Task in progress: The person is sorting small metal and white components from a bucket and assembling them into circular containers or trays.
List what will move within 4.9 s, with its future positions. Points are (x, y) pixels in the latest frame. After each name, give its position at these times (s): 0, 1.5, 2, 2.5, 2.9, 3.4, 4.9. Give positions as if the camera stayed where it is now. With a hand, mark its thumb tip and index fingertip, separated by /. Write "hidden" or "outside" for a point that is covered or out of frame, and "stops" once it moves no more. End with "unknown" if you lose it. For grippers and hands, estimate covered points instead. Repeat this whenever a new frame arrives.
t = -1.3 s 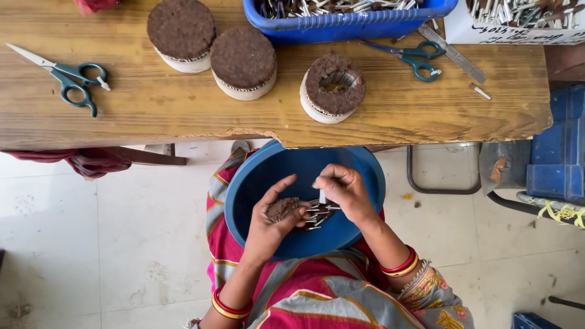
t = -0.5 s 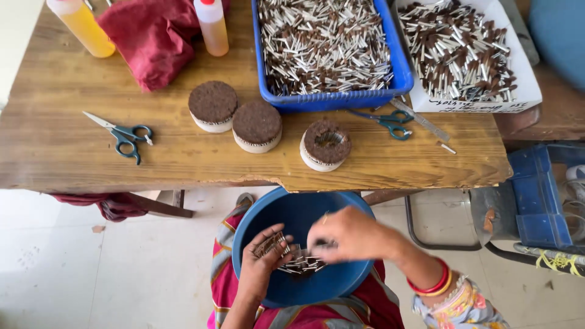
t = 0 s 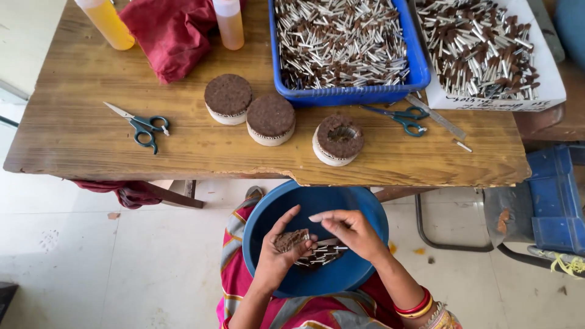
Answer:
right hand: (318, 230)/(310, 228) (320, 239)/(310, 220) (318, 231)/(313, 225) (319, 225)/(316, 223) (325, 218)/(321, 222) (329, 218)/(325, 223) (323, 217)/(319, 217)

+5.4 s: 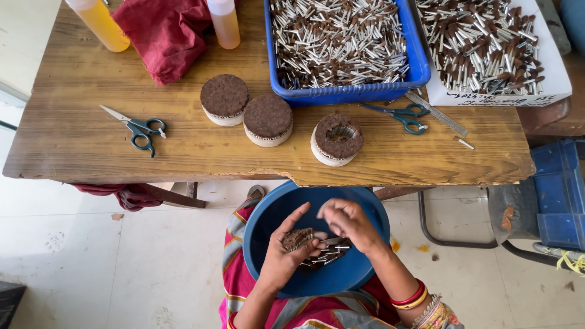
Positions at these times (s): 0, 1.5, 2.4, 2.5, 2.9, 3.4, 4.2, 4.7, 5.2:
bundle of brown-bristled metal brush heads: (297, 239) (290, 238) (287, 237) (287, 233) (281, 232) (300, 241) (296, 234) (292, 239) (282, 240)
left hand: (314, 243)/(306, 206) (311, 236)/(303, 206) (307, 234)/(297, 205) (307, 229)/(297, 203) (295, 230)/(288, 207) (318, 241)/(306, 204) (314, 233)/(308, 211) (309, 240)/(305, 212) (296, 238)/(294, 220)
right hand: (325, 215)/(321, 219) (314, 212)/(311, 212) (312, 215)/(313, 219) (303, 213)/(304, 212) (307, 128)/(314, 113) (328, 219)/(323, 222) (338, 207)/(333, 216) (331, 212)/(329, 219) (317, 253)/(316, 249)

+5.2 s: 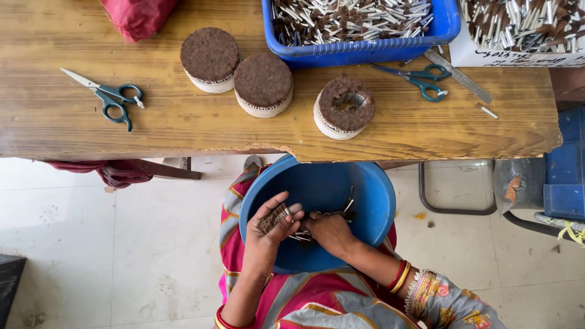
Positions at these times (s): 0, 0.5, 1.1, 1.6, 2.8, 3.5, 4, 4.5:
bundle of brown-bristled metal brush heads: (273, 218) (272, 219) (292, 218) (294, 222) (268, 219) (265, 212) (294, 221) (295, 219)
left hand: (288, 216)/(286, 197) (285, 213)/(284, 195) (311, 222)/(301, 186) (314, 225)/(303, 185) (287, 216)/(286, 198) (280, 209)/(278, 188) (312, 224)/(301, 185) (314, 223)/(302, 183)
right hand: (309, 227)/(308, 223) (338, 180)/(335, 171) (323, 203)/(320, 209) (320, 202)/(317, 207) (296, 241)/(295, 233) (338, 161)/(337, 147) (320, 209)/(315, 201) (317, 205)/(313, 206)

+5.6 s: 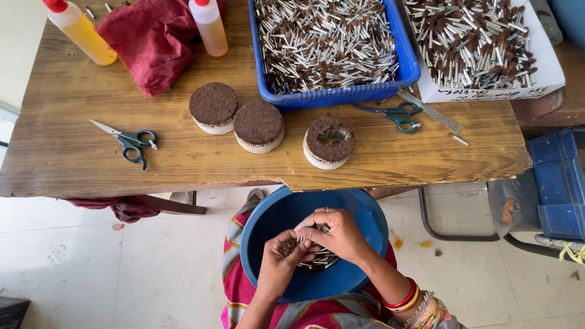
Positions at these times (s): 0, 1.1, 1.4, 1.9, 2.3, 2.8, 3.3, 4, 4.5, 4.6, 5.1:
bundle of brown-bristled metal brush heads: (289, 246) (294, 248) (295, 248) (296, 246) (300, 250) (301, 252) (299, 248) (299, 251) (299, 254) stops
left hand: (308, 243)/(312, 238) (294, 242)/(292, 223) (311, 243)/(301, 215) (306, 240)/(302, 219) (316, 250)/(304, 215) (317, 253)/(304, 215) (314, 247)/(305, 215) (314, 254)/(302, 220) (315, 256)/(303, 220) stops
right hand: (303, 235)/(300, 227) (286, 268)/(262, 244) (327, 235)/(317, 225) (330, 225)/(328, 227) (328, 225)/(325, 231) (322, 236)/(319, 237) (318, 231)/(315, 236) (323, 230)/(321, 236) (322, 234)/(320, 239) (319, 237)/(317, 242) (313, 240)/(312, 245)

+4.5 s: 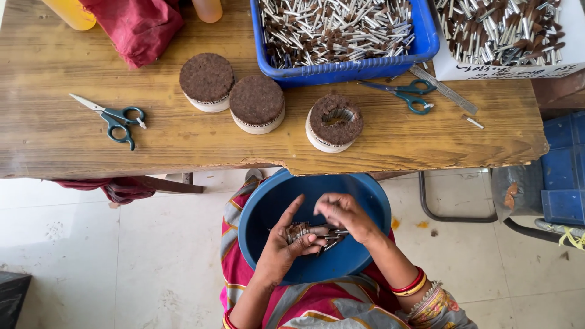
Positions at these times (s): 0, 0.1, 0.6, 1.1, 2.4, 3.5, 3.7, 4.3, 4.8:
bundle of brown-bristled metal brush heads: (295, 232) (297, 233) (295, 235) (280, 233) (304, 229) (304, 232) hidden hidden hidden
small handful of metal brush heads: hidden hidden hidden hidden hidden (336, 214) (337, 213) (347, 214) (348, 217)
left hand: (313, 235)/(300, 197) (314, 236)/(301, 198) (315, 237)/(305, 198) (285, 230)/(283, 215) (313, 232)/(299, 193) (314, 238)/(299, 199) (314, 237)/(300, 199) (307, 260)/(311, 258) (305, 251)/(306, 247)
right hand: (319, 212)/(317, 217) (317, 215)/(315, 220) (310, 218)/(309, 224) (324, 249)/(324, 247) (323, 208)/(321, 214) (320, 218)/(315, 215) (324, 208)/(323, 214) (335, 210)/(333, 218) (333, 215)/(330, 222)

